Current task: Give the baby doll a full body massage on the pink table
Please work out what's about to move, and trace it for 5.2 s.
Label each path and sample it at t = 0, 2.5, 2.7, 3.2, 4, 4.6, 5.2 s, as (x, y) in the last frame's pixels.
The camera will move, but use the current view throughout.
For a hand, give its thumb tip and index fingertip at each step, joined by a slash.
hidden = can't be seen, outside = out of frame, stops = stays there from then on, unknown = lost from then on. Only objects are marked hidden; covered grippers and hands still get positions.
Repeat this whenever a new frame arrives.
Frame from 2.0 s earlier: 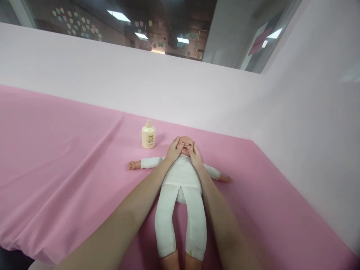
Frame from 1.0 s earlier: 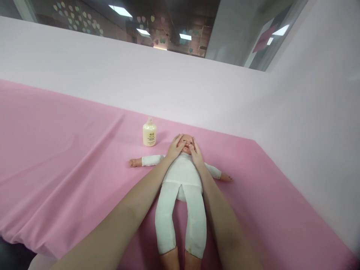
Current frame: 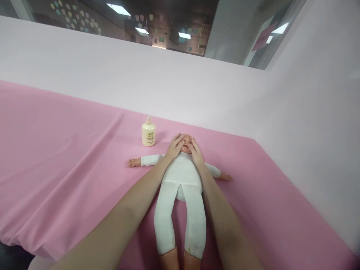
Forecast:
left hand: (183, 139)/(185, 135) (177, 136)/(179, 136) (178, 137)/(178, 134) (185, 142)/(181, 135) (174, 140)/(178, 138) (184, 141)/(181, 134) (179, 138)/(180, 137)

